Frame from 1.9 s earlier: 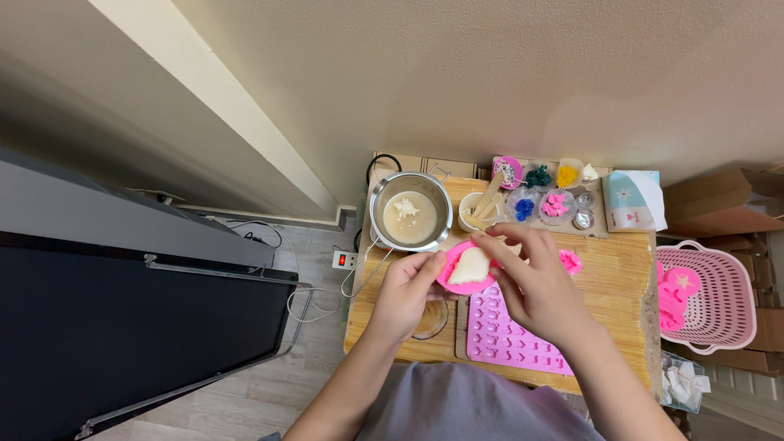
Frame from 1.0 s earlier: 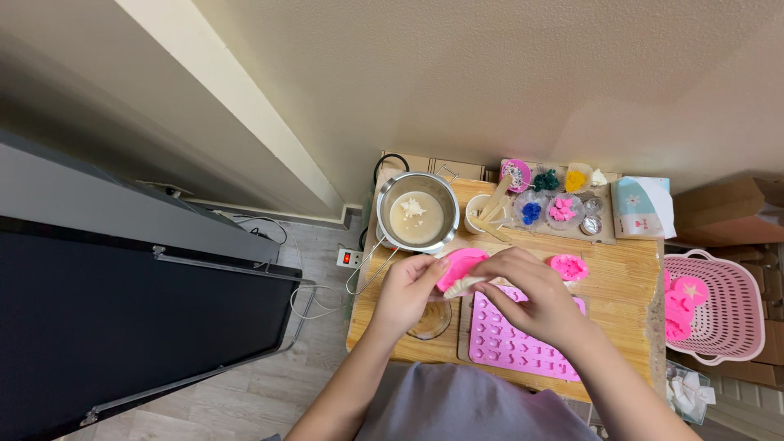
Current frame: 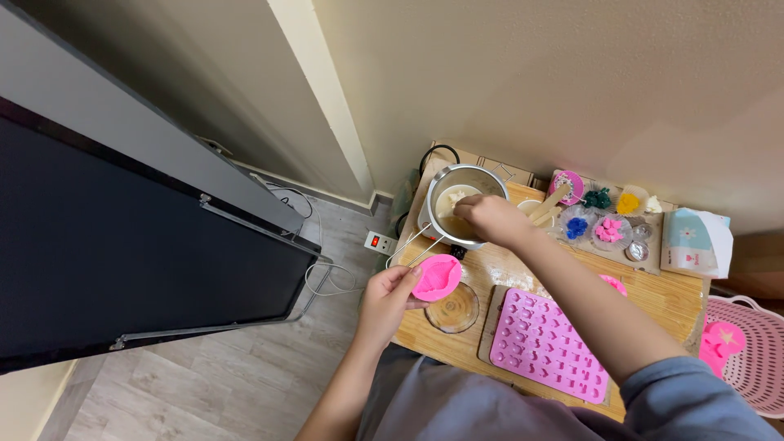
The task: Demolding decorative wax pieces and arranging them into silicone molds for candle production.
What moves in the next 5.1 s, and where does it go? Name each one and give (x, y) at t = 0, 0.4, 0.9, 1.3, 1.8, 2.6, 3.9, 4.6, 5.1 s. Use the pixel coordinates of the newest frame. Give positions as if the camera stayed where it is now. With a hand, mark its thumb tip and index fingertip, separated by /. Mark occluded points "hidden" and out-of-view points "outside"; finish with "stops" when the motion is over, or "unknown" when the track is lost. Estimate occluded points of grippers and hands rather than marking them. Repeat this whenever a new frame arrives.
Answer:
pink oval shell mold: (435, 278) (458, 272) (466, 276) (503, 284) (638, 314) (647, 316) stops
cream shell-shaped wax piece: (456, 216) (472, 211) (459, 220) stops
empty round pink star mold: (715, 349) (715, 349) (715, 349) (715, 349) (715, 349) hidden (728, 359) (685, 336) (595, 284)
left hand: (416, 270)/(427, 275) (437, 264)/(448, 266) (446, 265)/(455, 268) (483, 266)/(491, 275) (528, 297)/(532, 290) (600, 327)/(601, 321) (635, 335)/(634, 330) (657, 357)/(660, 300) (568, 296)/(564, 257)
right hand: (471, 223)/(457, 213) (505, 218)/(487, 207) (496, 228)/(470, 208) (520, 278)/(508, 266) (647, 320)/(647, 309) (689, 333)/(691, 322) (720, 364)/(728, 361) (641, 332)/(633, 324) (704, 348)/(704, 341)

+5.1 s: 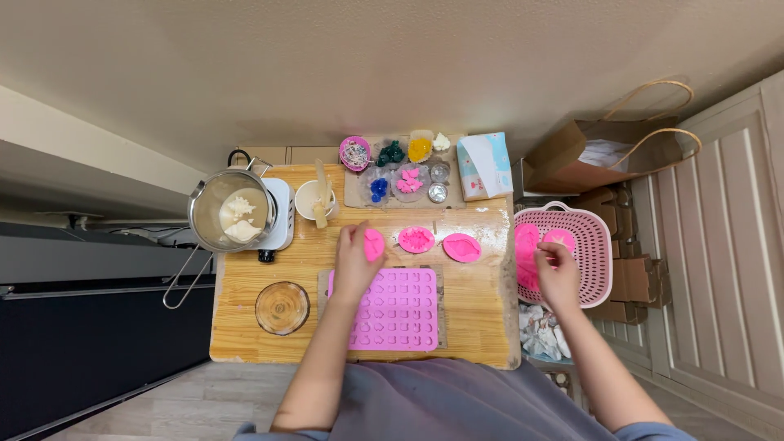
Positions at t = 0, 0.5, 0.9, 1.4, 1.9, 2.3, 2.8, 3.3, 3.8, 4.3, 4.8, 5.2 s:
pink oval shell mold: (462, 247) (462, 247) (462, 247) (462, 247) (462, 247) (464, 249) (449, 227) stops
large oval pink mold: (528, 274) (526, 272) (535, 266) (498, 258) (464, 287) (473, 287) (469, 267) (462, 260) (473, 265) (470, 259) stops
round pink flower mold: (540, 265) (540, 265) (540, 265) (540, 265) (540, 265) (540, 265) (540, 265) (540, 265) (535, 262) (532, 266) (515, 252) (449, 261)
cream flower-shaped wax piece: (540, 266) (540, 266) (540, 266) (540, 266) (540, 266) (540, 266) (540, 266) (540, 266) (532, 262) (524, 258) (515, 254) (447, 262)
left hand: (385, 257)/(367, 222) (381, 259)/(365, 223) (393, 265)/(372, 227) (441, 290)/(431, 232) (445, 299)/(440, 265) (453, 264)/(465, 236) (443, 242)/(449, 210) (438, 244)/(443, 213) (466, 283)/(477, 246) (454, 289)/(475, 256) (489, 269)/(477, 236) (435, 246)/(440, 255)
right hand: (534, 253)/(536, 246) (527, 279)/(538, 261) (546, 273)/(552, 262) (511, 261)/(511, 251) (474, 282)/(470, 278) (481, 282)/(478, 277) (477, 263)/(473, 260) (468, 261)/(473, 249) (533, 261)/(541, 245) (527, 283)/(542, 252) (506, 272)/(524, 232) (455, 272)/(461, 238)

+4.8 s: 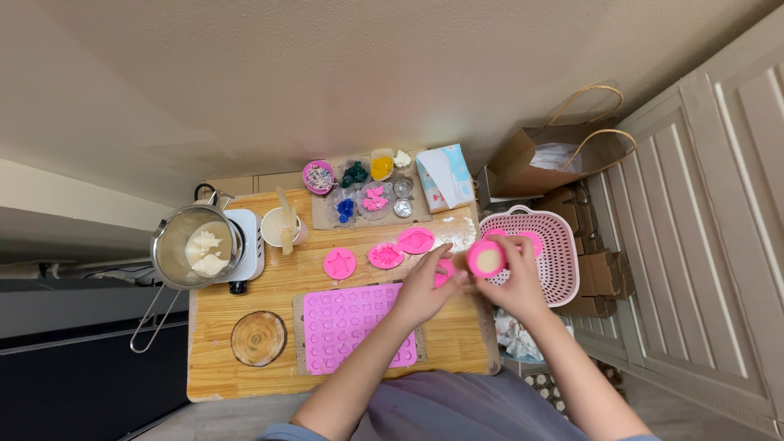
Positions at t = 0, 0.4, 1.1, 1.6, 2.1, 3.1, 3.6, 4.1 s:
round pink flower mold: (486, 258) (421, 274) (375, 291) (370, 297) (371, 294) (372, 278) (374, 282) (371, 286)
cream flower-shaped wax piece: (488, 260) (419, 275) (374, 293) (369, 298) (371, 295) (371, 278) (374, 283) (371, 286)
left hand: (463, 277)/(449, 246) (406, 261)/(413, 268) (354, 271)/(364, 285) (344, 277)/(361, 287) (345, 275)/(363, 285) (340, 269)/(362, 281) (340, 273)/(360, 277) (341, 270)/(362, 274)
right hand: (481, 278)/(494, 238) (428, 284)/(431, 250) (399, 273)/(387, 282) (399, 273)/(383, 286) (399, 268)/(386, 286) (412, 268)/(390, 281) (412, 269)/(391, 286) (407, 269)/(385, 275)

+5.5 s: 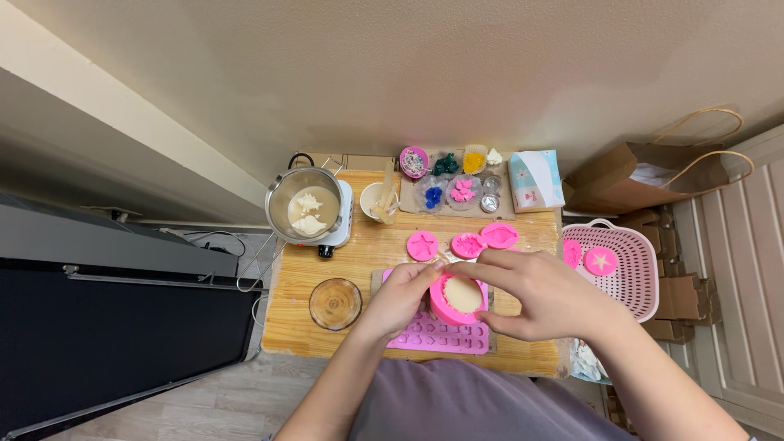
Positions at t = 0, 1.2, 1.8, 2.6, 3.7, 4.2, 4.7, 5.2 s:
round pink flower mold: (458, 298) (449, 296) (435, 283) (373, 293) (252, 323) (267, 307) (399, 291) (491, 275)
cream flower-shaped wax piece: (462, 294) (465, 293) (480, 275) (393, 281) hidden (329, 215) stops
left hand: (436, 262)/(450, 281) (449, 276)/(457, 279) (430, 281)/(443, 252) (372, 276)/(391, 256) (252, 308)/(278, 290) (262, 292)/(291, 272) (390, 266)/(395, 273) (484, 271)/(476, 260)
right hand: (486, 318)/(452, 266) (483, 316)/(462, 269) (480, 303)/(477, 251) (396, 306)/(392, 260) (342, 207)/(346, 197) (323, 212)/(324, 192) (412, 289)/(414, 282) (500, 274)/(505, 274)

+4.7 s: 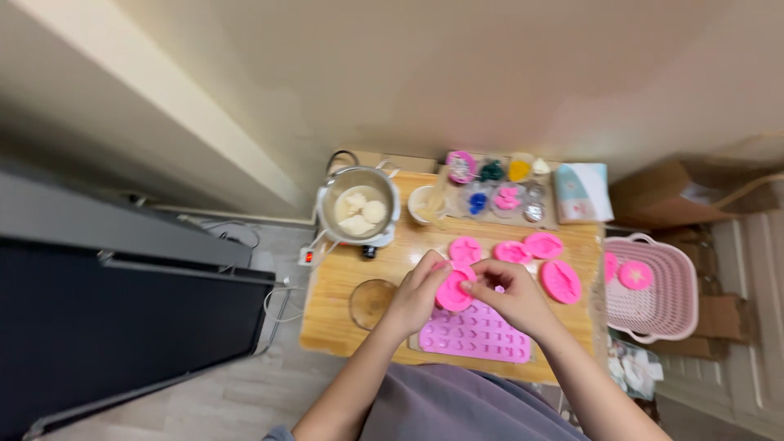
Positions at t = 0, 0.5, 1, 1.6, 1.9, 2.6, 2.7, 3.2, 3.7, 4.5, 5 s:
round pink flower mold: (454, 289) (533, 278) (533, 274) (555, 272) stops
round pink mold with wax starfish: (635, 274) (635, 274) (652, 270) (635, 269) (640, 267) (587, 279) (570, 278) (555, 278) (529, 284) (465, 304) (388, 310)
flat oval pink coral-pattern mold: (610, 266) (610, 266) (610, 266) (610, 266) (610, 266) (610, 266) (610, 266) (599, 270) (624, 269) (491, 262) (433, 264)
left hand: (445, 263)/(448, 271) (525, 274)/(516, 263) (523, 271)/(511, 261) (531, 274)/(517, 273) (543, 276)/(532, 276) (550, 278)/(550, 275) (540, 279)/(541, 277) (520, 280)/(522, 278) (502, 270)/(507, 271) (463, 266)/(472, 264) (408, 267)/(414, 261)
right hand: (465, 287)/(465, 281) (541, 279)/(544, 279) (613, 276)/(616, 270) (613, 283)/(642, 266) (615, 281)/(649, 264) (594, 283)/(603, 254) (619, 263)/(621, 248) (597, 273)/(609, 255) (632, 270)/(634, 273) (511, 257)/(503, 262) (442, 246)/(431, 249)

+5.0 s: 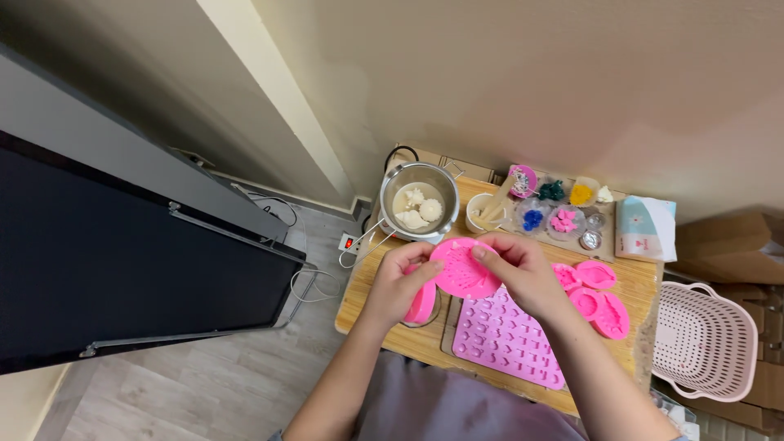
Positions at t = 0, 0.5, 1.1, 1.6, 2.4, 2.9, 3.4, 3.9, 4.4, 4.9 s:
round pink mold with wax starfish: (420, 300) (390, 296) (369, 287) (368, 280) (369, 272) (377, 265) stops
flat oval pink coral-pattern mold: (467, 267) (443, 263) (422, 262) (420, 253) (412, 243) (414, 238) stops
left hand: (441, 265)/(448, 260) (410, 256)/(434, 243) (391, 250)/(416, 242) (392, 250)/(408, 244) (390, 245)/(405, 235) (398, 236)/(407, 227) (391, 235)/(403, 226) (394, 234)/(400, 227) stops
right hand: (479, 252)/(467, 252) (463, 234)/(456, 216) (448, 232)/(449, 213) (421, 255)/(433, 233) (418, 246)/(422, 224) (426, 229)/(425, 227) (419, 218)/(420, 213) (407, 235)/(414, 228) (412, 235)/(417, 231) (422, 224)/(422, 222)

